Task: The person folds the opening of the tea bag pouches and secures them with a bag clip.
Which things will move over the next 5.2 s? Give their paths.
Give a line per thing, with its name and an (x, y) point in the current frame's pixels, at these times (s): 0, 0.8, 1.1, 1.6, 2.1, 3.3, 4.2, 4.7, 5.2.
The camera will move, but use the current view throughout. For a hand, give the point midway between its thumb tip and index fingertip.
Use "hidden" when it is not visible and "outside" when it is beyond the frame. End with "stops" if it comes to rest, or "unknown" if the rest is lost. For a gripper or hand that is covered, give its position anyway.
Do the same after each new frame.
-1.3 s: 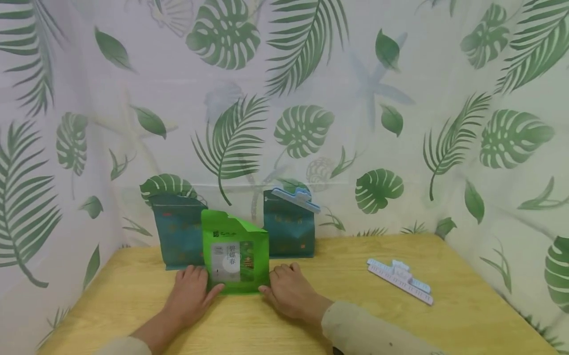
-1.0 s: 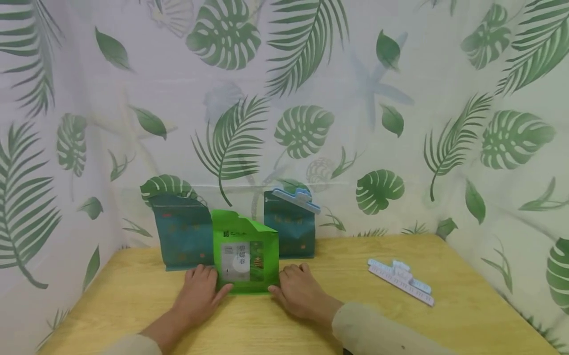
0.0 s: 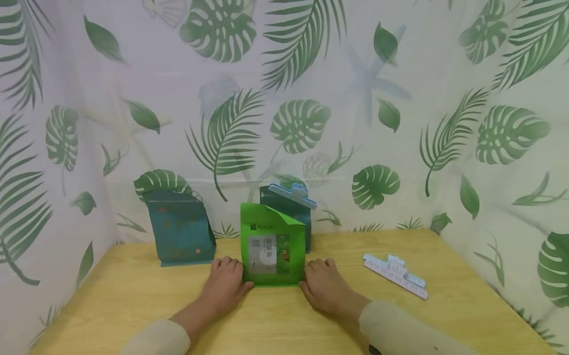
bright green tea pouch: (273, 248) (286, 248) (286, 247) (286, 247) (286, 250) (289, 262) stops
purple bag clip: (396, 276) (396, 276) (396, 276) (396, 276) hidden (401, 279) (362, 236) (339, 229) (326, 232)
left hand: (260, 268) (271, 262) (269, 242) (278, 203) (296, 214) (302, 223) (303, 223) (302, 223) (302, 219)
right hand: (312, 271) (327, 263) (331, 241) (326, 212) (315, 223) (395, 263) (361, 224) (346, 222) (335, 224)

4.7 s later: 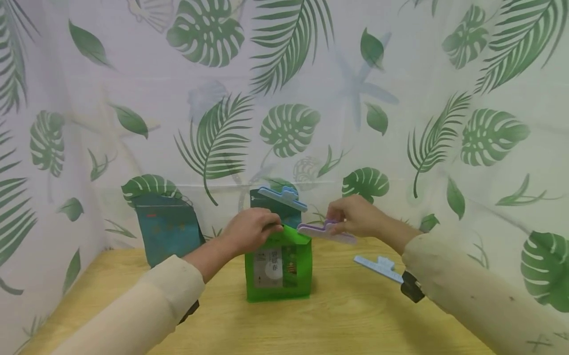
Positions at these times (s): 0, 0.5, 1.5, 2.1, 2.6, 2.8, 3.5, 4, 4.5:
bright green tea pouch: (278, 262) (279, 262) (278, 263) (279, 262) (279, 262) (279, 263) (279, 262) (279, 256) (280, 245)
purple bag clip: (327, 232) (315, 235) (293, 230) (292, 230) (292, 230) (292, 230) (291, 229) (292, 223) (293, 214)
left hand: (292, 226) (292, 221) (277, 219) (261, 242) (260, 257) (262, 261) (261, 279) (262, 274) (263, 264)
right hand: (336, 224) (325, 226) (308, 226) (319, 245) (316, 261) (317, 268) (315, 274) (316, 272) (316, 262)

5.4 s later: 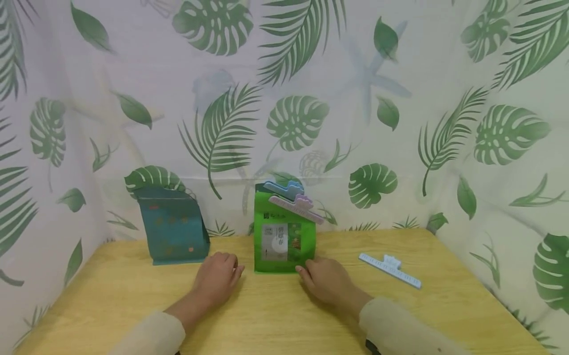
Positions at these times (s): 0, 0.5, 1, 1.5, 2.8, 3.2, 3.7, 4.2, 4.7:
teal tea pouch: (174, 226) (174, 226) (174, 226) (174, 226) (180, 241) (179, 249) (184, 257) (196, 264) (208, 269)
left hand: (252, 260) (225, 265) (192, 264) (174, 251) (182, 260) (181, 267) (186, 270) (197, 273) (208, 279)
right hand: (312, 265) (292, 270) (262, 274) (242, 270) (236, 260) (233, 264) (236, 270) (246, 278) (257, 284)

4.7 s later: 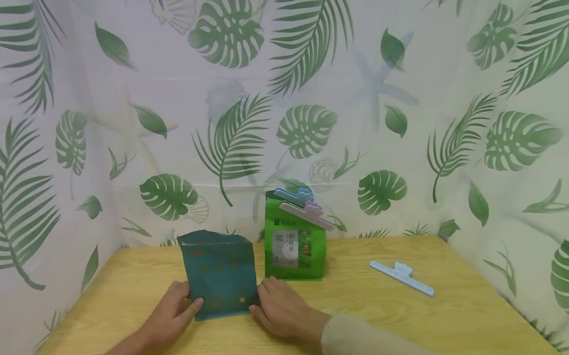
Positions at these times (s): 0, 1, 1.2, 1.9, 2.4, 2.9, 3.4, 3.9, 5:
teal tea pouch: (220, 275) (253, 279) (262, 279) (290, 275) (296, 269) stops
left hand: (220, 285) (243, 295) (251, 293) (275, 286) (282, 279) (282, 266) (289, 222) (313, 224) (307, 227)
right hand: (267, 291) (295, 295) (303, 294) (326, 294) (333, 288) (336, 275) (335, 240) (327, 233) (345, 234)

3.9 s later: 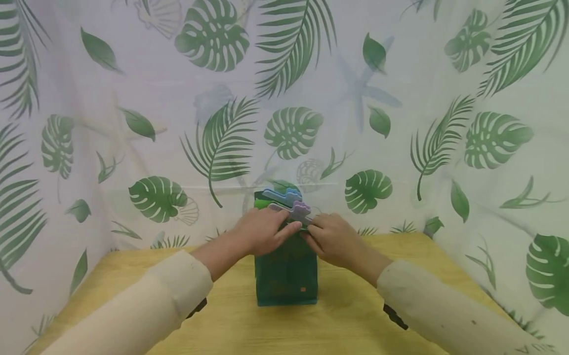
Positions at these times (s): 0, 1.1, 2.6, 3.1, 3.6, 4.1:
light blue bag clip: hidden hidden (367, 246) (338, 240) (321, 241) hidden
right hand: (314, 231) (332, 232) (368, 232) (345, 227) (332, 230) unknown

